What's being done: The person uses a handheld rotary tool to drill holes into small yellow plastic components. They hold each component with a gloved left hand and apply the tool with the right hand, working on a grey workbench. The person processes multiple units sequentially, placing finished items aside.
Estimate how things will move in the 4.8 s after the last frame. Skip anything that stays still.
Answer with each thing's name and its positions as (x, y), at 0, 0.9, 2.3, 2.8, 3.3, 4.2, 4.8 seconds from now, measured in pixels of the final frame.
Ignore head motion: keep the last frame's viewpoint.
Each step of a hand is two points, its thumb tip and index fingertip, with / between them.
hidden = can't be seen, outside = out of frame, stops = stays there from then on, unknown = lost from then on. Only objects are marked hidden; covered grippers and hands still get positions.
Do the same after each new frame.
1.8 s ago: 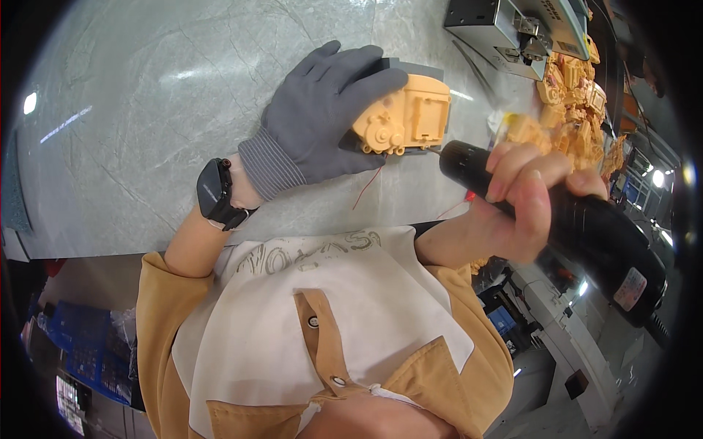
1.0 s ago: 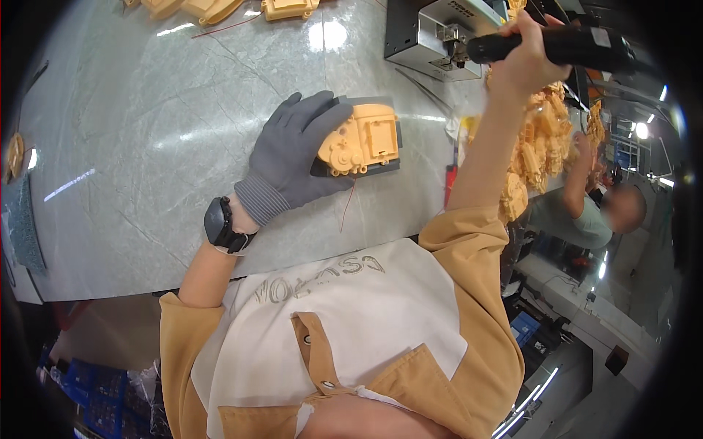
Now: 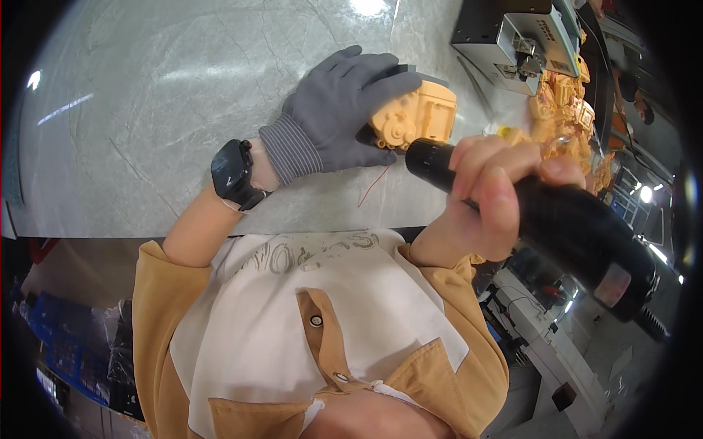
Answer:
black electric screwdriver: (533, 211) (617, 118) (588, 169) (577, 123) (575, 113) (566, 133) (534, 223)
yellow plastic housing: (413, 114) (413, 114) (413, 114) (411, 113) (412, 113) (406, 109) (104, 273)
left hand: (385, 146)/(414, 75) (387, 146)/(412, 76) (389, 145)/(411, 73) (390, 143)/(409, 71) (385, 146)/(412, 70) (392, 141)/(393, 56) (99, 291)/(97, 259)
right hand: (493, 193)/(562, 153) (611, 80)/(629, 91) (571, 121)/(600, 101) (535, 70)/(570, 53) (520, 63)/(564, 41) (528, 96)/(563, 89) (542, 209)/(555, 199)

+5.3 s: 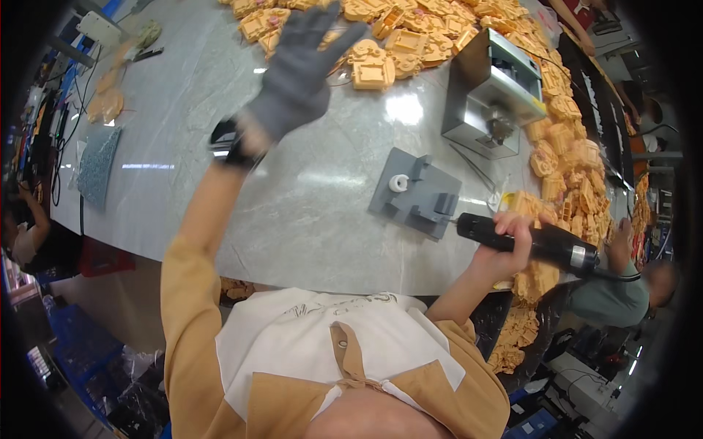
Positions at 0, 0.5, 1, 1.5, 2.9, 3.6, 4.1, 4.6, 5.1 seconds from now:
black electric screwdriver: (527, 241) (520, 276) (518, 278) (515, 278) (530, 234) (510, 207) (491, 208) (495, 210) (567, 129)
yellow plastic housing: (371, 68) (376, 110) (419, 213) (421, 192) (405, 187) stops
left hand: (326, 82)/(324, 38) (361, 124)/(376, 79) (400, 237)/(423, 172) (409, 218)/(427, 156) (393, 214)/(394, 163) (394, 217)/(395, 165) stops
right hand: (522, 231)/(544, 215) (517, 260)/(537, 245) (512, 264)/(530, 249) (507, 262)/(527, 247) (514, 211)/(544, 183) (474, 184)/(511, 162) (475, 199)/(503, 163) (457, 187)/(495, 172) (546, 101)/(571, 99)

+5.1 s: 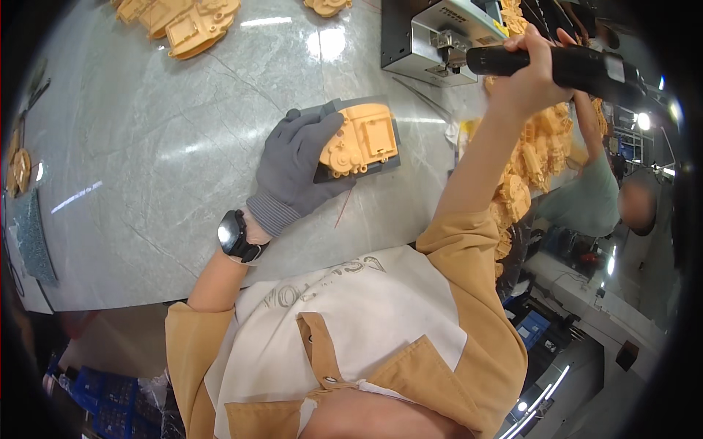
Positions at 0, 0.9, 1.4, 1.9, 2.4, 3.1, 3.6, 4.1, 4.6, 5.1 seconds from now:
black electric screwdriver: (551, 66) (539, 45) (519, 186) (472, 192) (445, 183) (573, 110) (533, 89) (494, 112) (447, 70) (465, 84)
left hand: (347, 178)/(342, 118) (341, 176)/(340, 117) (342, 175)/(340, 115) (349, 177)/(344, 115) (349, 177)/(342, 116) (344, 172)/(338, 118) (341, 171)/(335, 116) (345, 170)/(338, 110) (347, 175)/(337, 110) (344, 168)/(322, 103)
right hand: (527, 33)/(555, 33) (515, 20)/(533, 20) (502, 161)/(545, 130) (408, 167)/(467, 122) (369, 164)/(427, 129) (560, 75)/(569, 82) (498, 58)/(530, 46) (432, 82)/(484, 36) (371, 59)/(425, 16) (374, 68)/(419, 40)

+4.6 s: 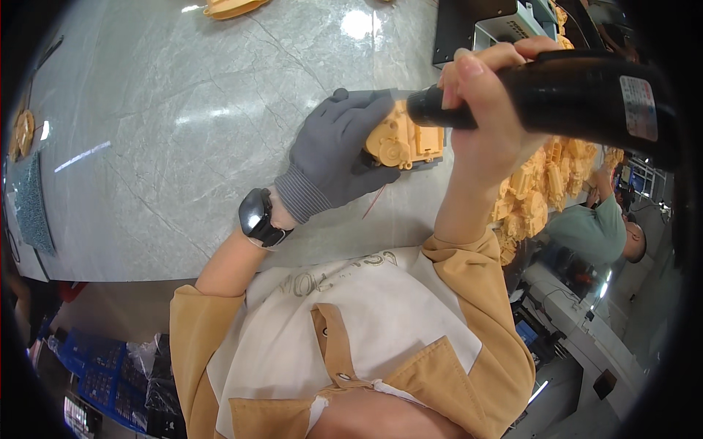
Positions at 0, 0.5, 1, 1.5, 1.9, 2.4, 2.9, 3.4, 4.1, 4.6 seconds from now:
black electric screwdriver: (538, 99) (547, 115) (550, 247) (541, 233) (499, 335) (486, 334) (477, 349) (534, 318) (544, 275) (547, 237)
yellow plastic housing: (403, 136) (405, 136) (429, 142) (300, 179) (406, 206) (417, 217) (422, 239) (413, 200) (168, 240) hidden
left hand: (389, 168)/(393, 99) (388, 161)/(377, 88) (404, 154)/(418, 91) (289, 199)/(262, 157) (398, 224)/(370, 171) (403, 235)/(384, 200) (416, 251)/(407, 227) (374, 217)/(383, 216) (178, 274)/(147, 277) (165, 272)/(145, 274)
right hand: (467, 62)/(525, 36) (464, 72)/(511, 56) (560, 231)/(585, 213) (558, 227)/(573, 208) (506, 410)/(555, 385) (489, 406)/(537, 395) (485, 418)/(525, 414) (551, 368)/(575, 358) (568, 290)/(594, 271) (569, 241)/(585, 225)

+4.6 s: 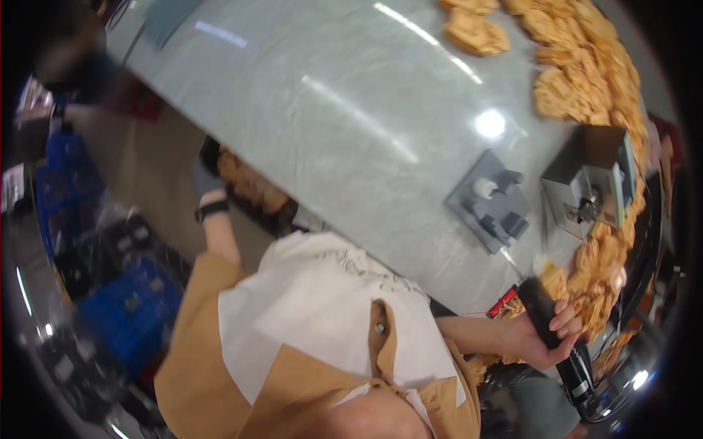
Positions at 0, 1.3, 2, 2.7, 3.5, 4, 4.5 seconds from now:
black electric screwdriver: (556, 338) (529, 363) (537, 358) (633, 243) (576, 300) (575, 287) (630, 285)
yellow plastic housing: (477, 33) (488, 150) (526, 222) (494, 206) stops
left hand: (220, 157)/(203, 142) (471, 170)/(499, 136) (504, 247)/(554, 227) (475, 224)/(511, 189) (465, 223)/(512, 188) (468, 224)/(511, 189) (469, 222)/(509, 184)
right hand: (571, 348)/(588, 339) (538, 359)/(557, 353) (546, 355)/(569, 349) (635, 216)/(642, 224) (575, 275)/(602, 270) (560, 249)/(591, 262) (634, 260)/(648, 268)

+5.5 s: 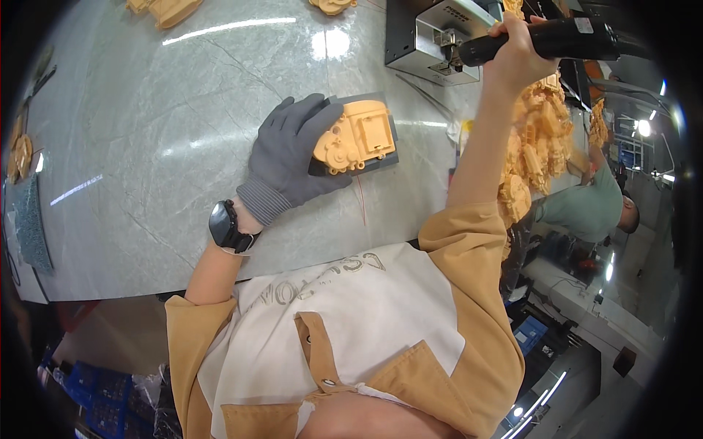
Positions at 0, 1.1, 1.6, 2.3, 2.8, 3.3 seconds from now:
black electric screwdriver: (538, 42) (448, 191) (410, 188) (560, 73) (500, 161) (463, 92)
right hand: (516, 17)/(533, 17) (408, 174)/(461, 104) (376, 183)/(426, 133) (534, 41)/(565, 41) (471, 129)/(527, 86) (395, 66)/(457, 26)

